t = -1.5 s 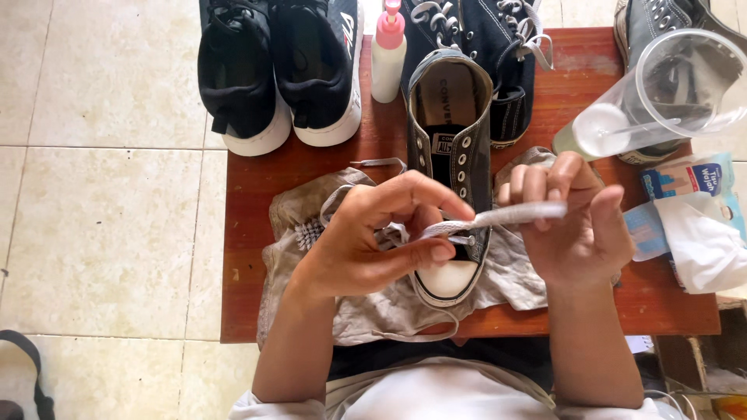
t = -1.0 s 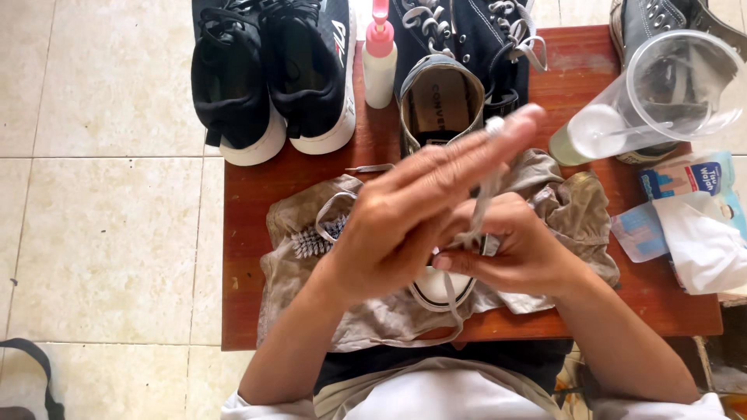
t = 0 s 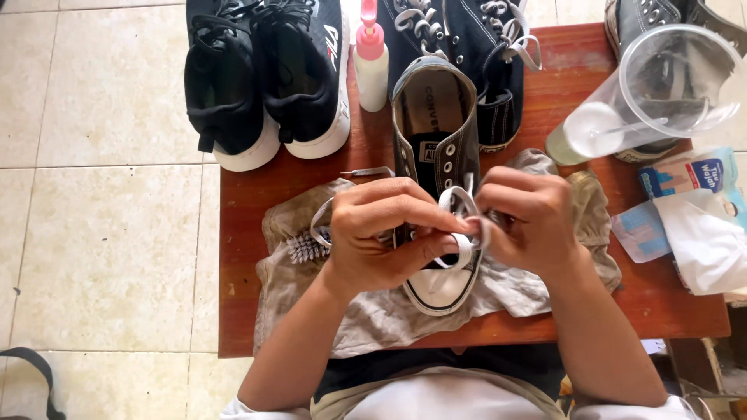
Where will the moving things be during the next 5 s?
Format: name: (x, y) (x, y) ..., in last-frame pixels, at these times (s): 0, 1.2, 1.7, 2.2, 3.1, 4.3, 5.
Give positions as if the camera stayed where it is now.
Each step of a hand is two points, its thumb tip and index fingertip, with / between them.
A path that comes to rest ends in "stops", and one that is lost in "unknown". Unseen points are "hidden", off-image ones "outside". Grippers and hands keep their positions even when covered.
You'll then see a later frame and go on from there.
white shoelace: (460, 222) (494, 229) (492, 242) (451, 233) (462, 245) (464, 238) (469, 247)
left hand: (462, 239)/(459, 226) (480, 250)/(478, 196) (478, 237)/(493, 224) (418, 173)/(439, 170) (436, 196)/(440, 198) (440, 219)/(434, 233) (456, 212)/(458, 218)
right hand: (470, 205)/(478, 218) (471, 208)/(472, 238) (450, 233)/(437, 219) (468, 211)/(449, 208) (470, 215)/(461, 211) (484, 210)/(488, 208) (479, 228)/(506, 184)

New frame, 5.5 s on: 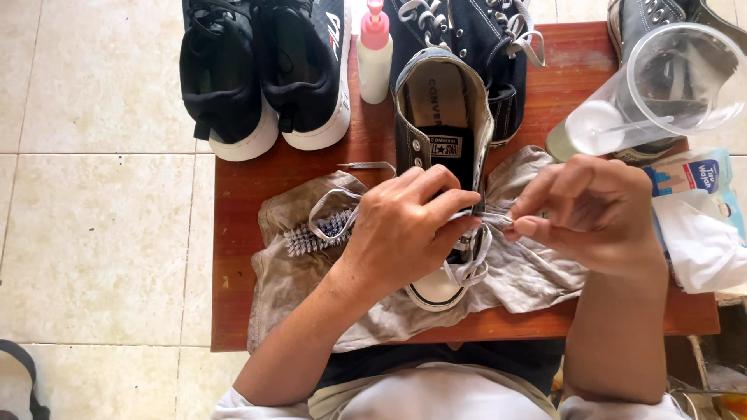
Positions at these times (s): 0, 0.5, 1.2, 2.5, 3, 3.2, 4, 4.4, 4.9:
white shoelace: (479, 228) (451, 240) (505, 215) (533, 231) (530, 219) (517, 213) (489, 224) (475, 236) (477, 231)
left hand: (479, 214)/(475, 198) (455, 214)/(483, 217) (489, 231)/(490, 218) (490, 232)/(490, 217) (482, 225)/(499, 221) (486, 240)/(504, 236) (466, 221)/(484, 204) (439, 239)/(415, 228) (430, 220)/(425, 222)
right hand: (519, 229)/(560, 226) (465, 240)/(466, 206) (579, 250)/(555, 241) (665, 252)/(632, 282) (527, 195)/(503, 199) (497, 194)/(478, 208) (514, 184)/(486, 190) (512, 178)/(488, 192) (533, 173)/(503, 194)

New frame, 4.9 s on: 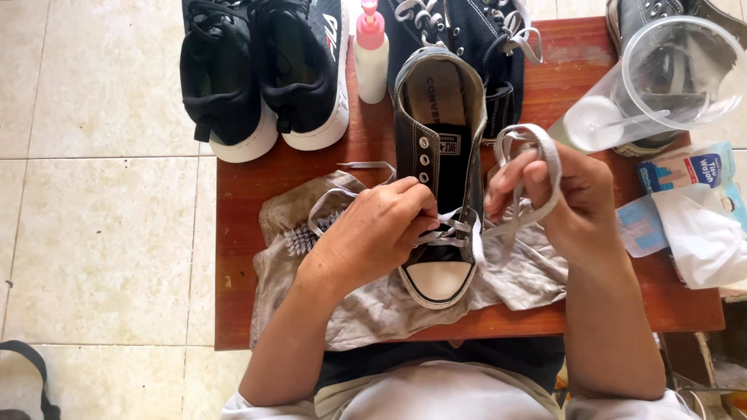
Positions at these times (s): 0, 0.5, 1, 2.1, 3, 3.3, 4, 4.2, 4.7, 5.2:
white shoelace: (476, 229) (466, 220) (467, 216) (467, 219) (471, 210) (479, 210) (476, 234) (474, 198) (470, 200) (482, 183)
left hand: (430, 218)/(424, 221) (429, 221)/(432, 210) (431, 230)/(434, 210) (427, 223)/(422, 218) (466, 216)/(481, 161) (464, 215)/(461, 208) (474, 217)/(479, 207) (464, 208)/(463, 194) (455, 200)/(466, 192) (456, 198)/(457, 191)
right hand: (530, 169)/(501, 191) (470, 208)/(505, 215) (477, 211)/(476, 208) (485, 218)/(493, 219) (495, 227)/(473, 235) (538, 217)/(505, 232) (494, 224)/(474, 182) (505, 195)/(507, 189) (510, 189)/(493, 154) (570, 146)/(542, 168)

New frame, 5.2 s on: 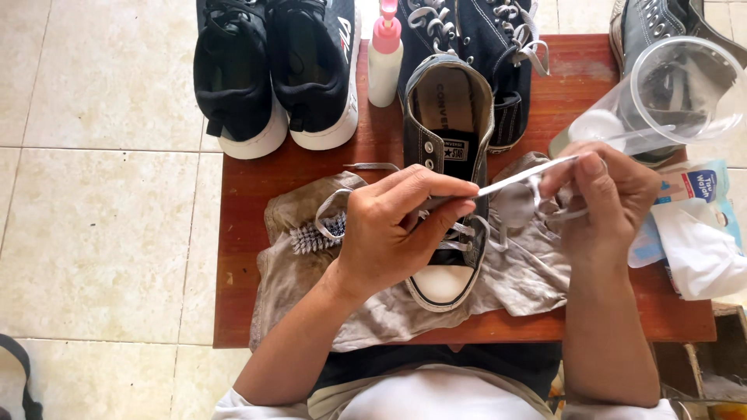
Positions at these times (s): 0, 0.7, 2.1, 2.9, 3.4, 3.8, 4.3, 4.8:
white shoelace: (496, 189) (487, 191) (456, 221) (435, 221) (433, 226) (434, 223) (459, 220) (458, 197)
left hand: (471, 202)/(473, 196) (466, 194)/(470, 192) (447, 186)/(450, 169) (423, 197)/(432, 173) (419, 207)/(448, 154) (413, 208)/(419, 120) (452, 201)/(459, 171) (445, 227)/(454, 229)
right hand: (583, 157)/(552, 177) (515, 184)/(510, 174) (490, 199)/(465, 183) (446, 195)/(442, 199) (441, 197)/(434, 196) (436, 199)/(435, 183) (465, 216)/(460, 212) (493, 209)/(488, 177)

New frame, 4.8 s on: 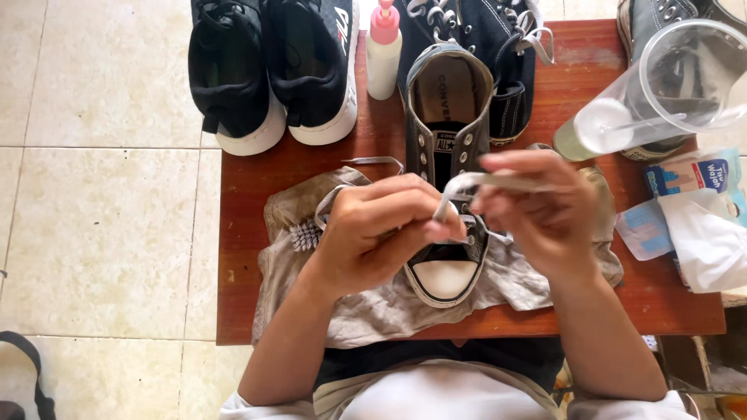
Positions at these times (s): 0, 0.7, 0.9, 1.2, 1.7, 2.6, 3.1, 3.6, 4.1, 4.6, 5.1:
white shoelace: (458, 192) (484, 213) (457, 209) (431, 204) (456, 207) (401, 199) (403, 197) (409, 202) (436, 226) (425, 191) (456, 211)
left hand: (443, 225)/(453, 227) (471, 234)/(465, 221) (440, 254)/(448, 259) (439, 243)/(437, 238) (457, 215)/(466, 194) (376, 146)/(365, 168) (410, 170)/(377, 143) (419, 238)/(394, 226) (435, 231)/(480, 220) (427, 212)/(470, 154) (399, 171)/(376, 219)
right hand: (495, 205)/(489, 171) (540, 233)/(530, 229) (469, 213)/(469, 175) (448, 216)/(444, 214) (477, 228)/(474, 215) (443, 195)/(437, 190) (443, 193)/(439, 187) (446, 193)/(444, 188) (442, 253)/(449, 238) (437, 264)/(427, 206) (640, 221)/(595, 222)

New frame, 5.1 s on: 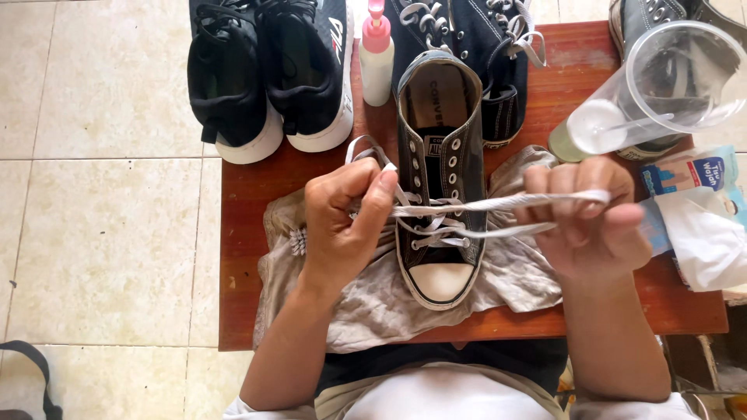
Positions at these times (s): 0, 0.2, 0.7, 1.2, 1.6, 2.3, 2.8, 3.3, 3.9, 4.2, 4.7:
white shoelace: (449, 210) (460, 216) (445, 189) (465, 215) (462, 204) (444, 246) (444, 242) (458, 212) (452, 213) (461, 211) (448, 218)
left hand: (393, 173)/(372, 220) (428, 188)/(399, 204) (416, 191)/(421, 185) (468, 221)/(466, 183) (458, 209)/(464, 174) (421, 207)/(411, 189) (411, 206)/(400, 202) (455, 218)/(464, 192) (460, 224)/(461, 194) (464, 219)/(469, 198) (432, 186)/(449, 174)
right hand: (628, 215)/(586, 219) (593, 209)/(572, 214) (491, 195)/(487, 197) (484, 200)/(486, 201) (488, 194)/(486, 188) (502, 281)/(503, 289) (501, 246)/(500, 243) (480, 207)/(485, 194) (469, 210)/(475, 199) (474, 200)/(483, 190) (458, 188)/(444, 182)

